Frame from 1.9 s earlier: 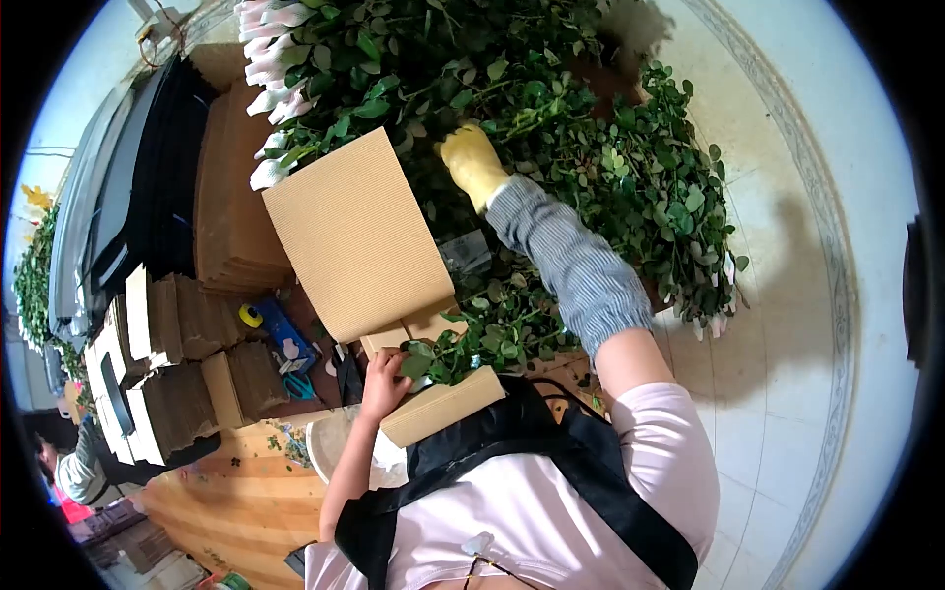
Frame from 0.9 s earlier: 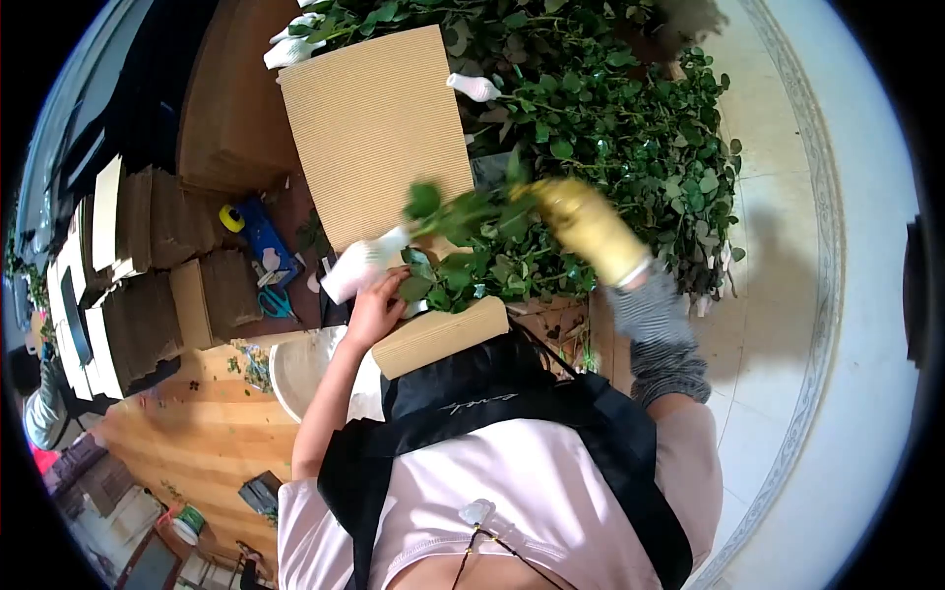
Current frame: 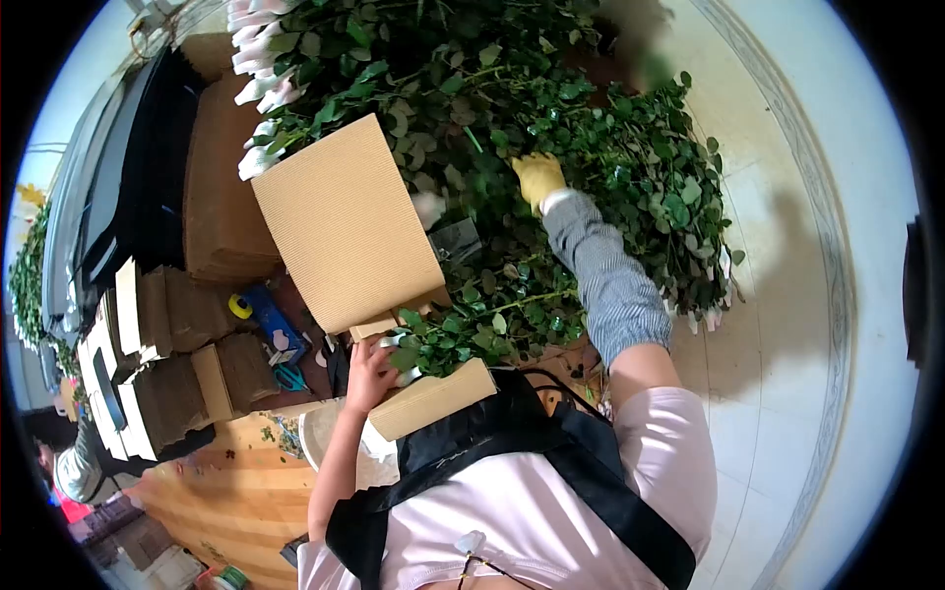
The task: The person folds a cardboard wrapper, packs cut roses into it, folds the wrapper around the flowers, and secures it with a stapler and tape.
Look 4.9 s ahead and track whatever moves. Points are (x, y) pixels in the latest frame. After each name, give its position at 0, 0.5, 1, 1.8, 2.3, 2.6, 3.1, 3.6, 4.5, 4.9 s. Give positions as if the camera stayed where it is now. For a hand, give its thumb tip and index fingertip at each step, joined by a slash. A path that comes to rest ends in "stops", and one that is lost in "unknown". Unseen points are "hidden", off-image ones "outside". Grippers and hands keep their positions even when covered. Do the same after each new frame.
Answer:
long-stemmed pink rose: hidden (538, 110) (555, 122) (488, 289) (464, 313) (457, 300) (457, 300) (457, 300) hidden hidden
long-stemmed pink rose: hidden hidden hidden hidden hidden hidden (574, 230) (628, 222) (454, 298) (470, 299)
right hand: (524, 171)/(516, 159) (569, 123)/(569, 105) (551, 128)/(566, 115) (500, 284)/(508, 286) (480, 314)/(482, 311) (506, 292)/(512, 271) (574, 238)/(574, 222) (617, 226)/(615, 210) (451, 308)/(438, 294) (467, 308)/(450, 296)

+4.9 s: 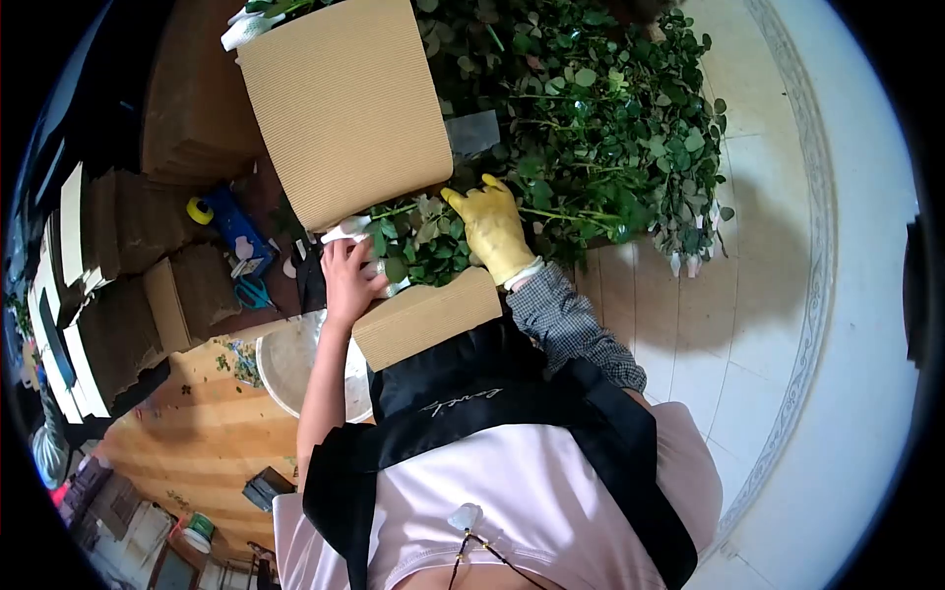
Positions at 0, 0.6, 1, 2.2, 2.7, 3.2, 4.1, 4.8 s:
long-stemmed pink rose: (472, 202) (464, 202) (432, 203) stops
white mesh bud sleeve: hidden (400, 288) (400, 288) (317, 294) hidden hidden hidden hidden
white mesh bud sleeve: hidden hidden (366, 273) (366, 273) (298, 285) hidden hidden hidden
white mesh bud sleeve: hidden hidden (363, 251) (363, 251) (363, 251) (367, 248) (313, 300) hidden
white mesh bud sleeve: (347, 229) (353, 227) (353, 227) (353, 227) (353, 227) (353, 227) (296, 257) (290, 378)
left hand: (382, 273)/(368, 240) (384, 270)/(374, 239) (319, 286)/(323, 280) (325, 275)/(325, 287) (300, 290)/(303, 298) (366, 259)/(363, 261) (295, 269)/(298, 267) (287, 379)/(271, 380)
right hand: (468, 212)/(449, 197) (457, 207)/(443, 191) (437, 252)/(408, 222) (410, 259)/(416, 253) (409, 262)/(410, 252) (405, 243)/(411, 236) (402, 222)/(411, 214) (393, 222)/(400, 211)

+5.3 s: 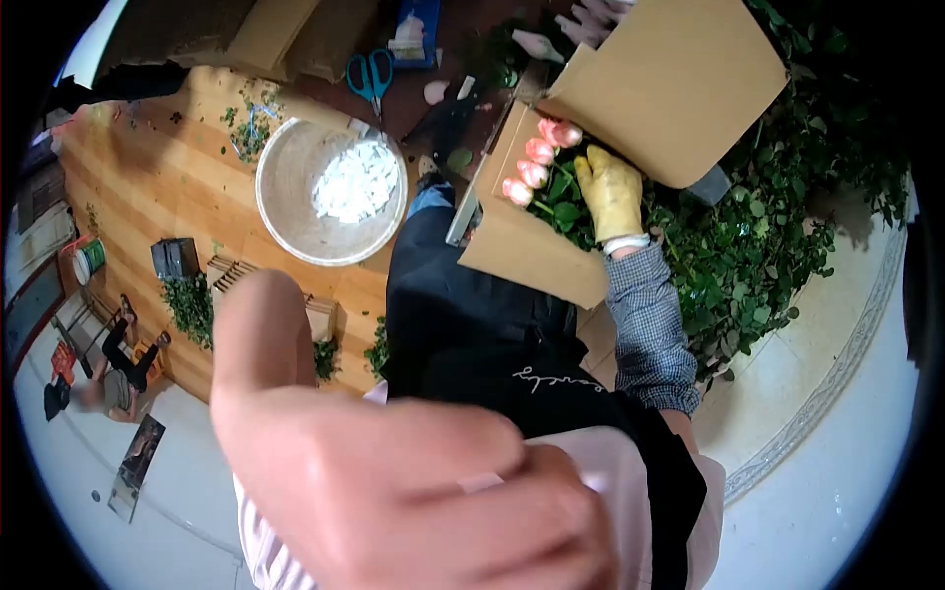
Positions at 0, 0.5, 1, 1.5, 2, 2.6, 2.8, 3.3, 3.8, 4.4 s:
corrugated cardboard wrapper: (664, 86) (664, 86) (664, 86) (664, 86) (664, 86) (664, 86) (664, 86) (664, 86) (664, 86) (548, 233)
left hand: (492, 469)/(484, 495) (530, 322)/(526, 324) (505, 147)/(508, 141) (501, 167)/(504, 157) (520, 198)/(520, 180) (536, 151)/(528, 127) (536, 152)/(530, 130) (510, 135)/(510, 132) (552, 203)/(532, 175) (359, 60)/(349, 34)
right hand: (577, 160)/(590, 159) (579, 160)/(591, 164) (538, 184)/(554, 185) (528, 199)/(548, 188) (557, 167)/(570, 151) (566, 169)/(578, 151) (565, 162)/(572, 137) (557, 154)/(562, 143) (741, 157)/(750, 136) (542, 196)/(551, 138)

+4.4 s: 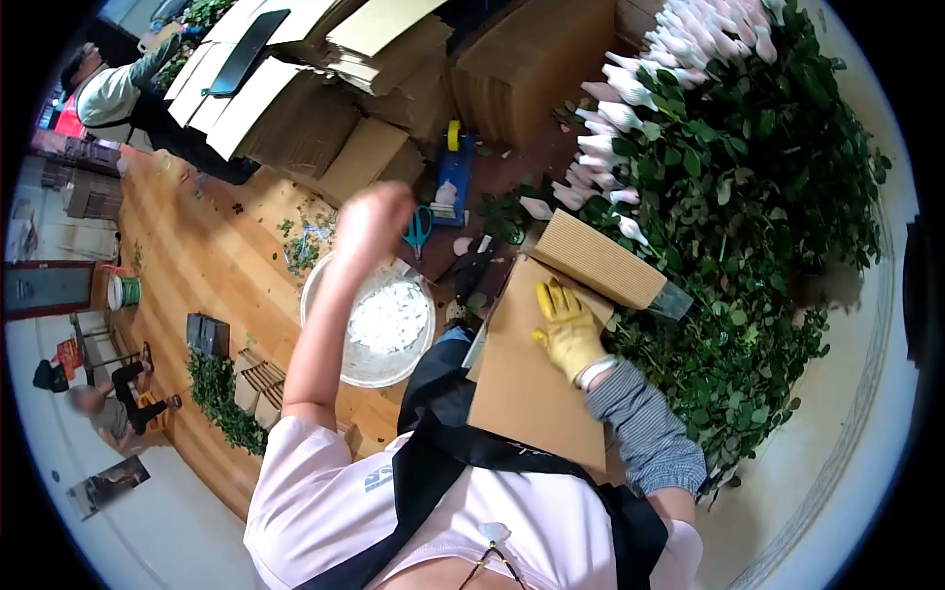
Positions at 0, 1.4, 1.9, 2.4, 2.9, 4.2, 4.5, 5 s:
corrugated cardboard wrapper: (543, 361) (530, 361) (551, 326) (573, 329) (574, 309) stops
long-stemmed pink rose: hidden (695, 304) (695, 304) (687, 297) (623, 358) (604, 360) stops
left hand: (410, 216)/(405, 195) (546, 345)/(539, 357) (544, 336)/(530, 328) (543, 332)/(538, 322) (543, 293)/(535, 305) (538, 337)/(542, 330) stops
right hand: (537, 330)/(544, 283) (524, 328)/(538, 288) (527, 311)/(539, 279) (701, 303)/(710, 293) (669, 368)/(663, 364) (688, 313)/(700, 300) (687, 304)/(693, 293) (717, 229)/(713, 229)

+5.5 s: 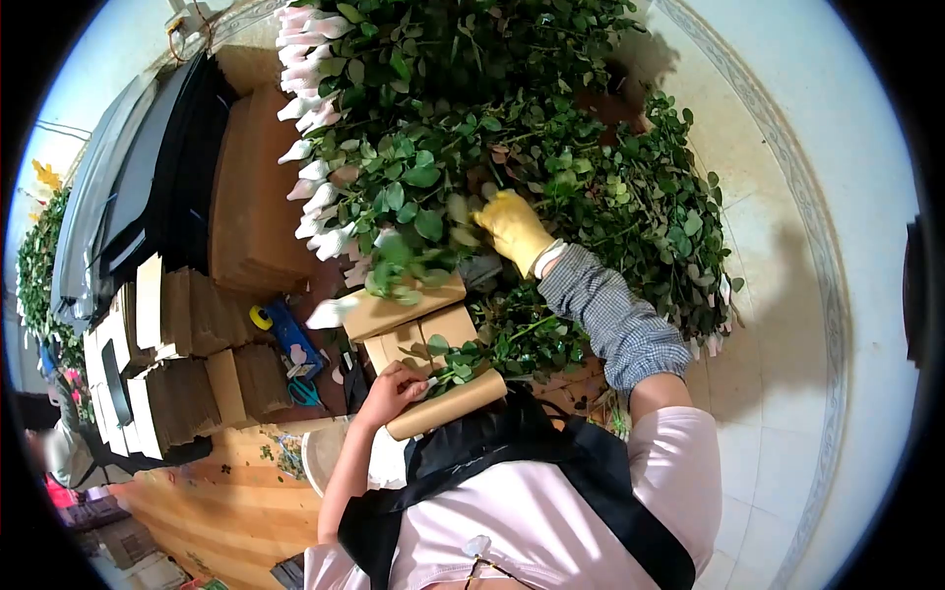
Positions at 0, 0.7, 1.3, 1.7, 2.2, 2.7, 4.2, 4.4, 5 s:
bunch of leafy roses: (450, 199) (435, 187) (423, 172) stops
long-stemmed pink rose: hidden hidden (473, 213) (443, 203) (495, 288) (501, 345) stops
long-stemmed pink rose: hidden hidden hidden hidden hidden hidden (443, 198) (431, 180) (461, 221)
left hand: (425, 387)/(423, 379) (425, 386)/(422, 378) (426, 385)/(422, 377) (425, 386)/(421, 377) (420, 389)/(416, 382) (420, 393)/(416, 365) (416, 391)/(410, 362) stops
right hand: (493, 236)/(481, 221) (451, 207)/(450, 206) (476, 241)/(467, 223) (455, 194)/(450, 196) (538, 262)/(523, 258) (551, 330)/(543, 319) (474, 197)/(458, 173) (441, 183)/(430, 178) (472, 212)/(465, 187)

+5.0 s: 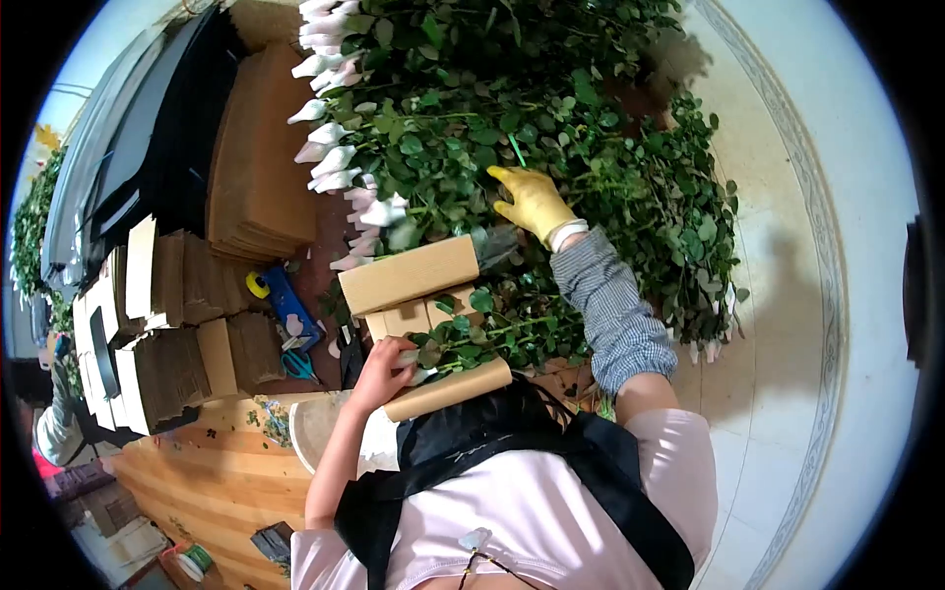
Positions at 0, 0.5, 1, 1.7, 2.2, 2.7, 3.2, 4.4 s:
long-stemmed pink rose: (480, 199) (471, 221) (471, 221) (471, 221) (471, 221) hidden hidden hidden
long-stemmed pink rose: hidden (436, 138) (496, 292) (496, 316) stops
long-stemmed pink rose: hidden hidden hidden hidden (464, 133) (484, 159) (500, 106) (492, 302)
right hand: (493, 191)/(487, 164) (447, 147)/(444, 144) (527, 289)/(503, 278) (525, 307)/(517, 288) (471, 139)/(468, 128) (518, 185)/(496, 152) (582, 126)/(574, 99) (511, 215)/(512, 204)

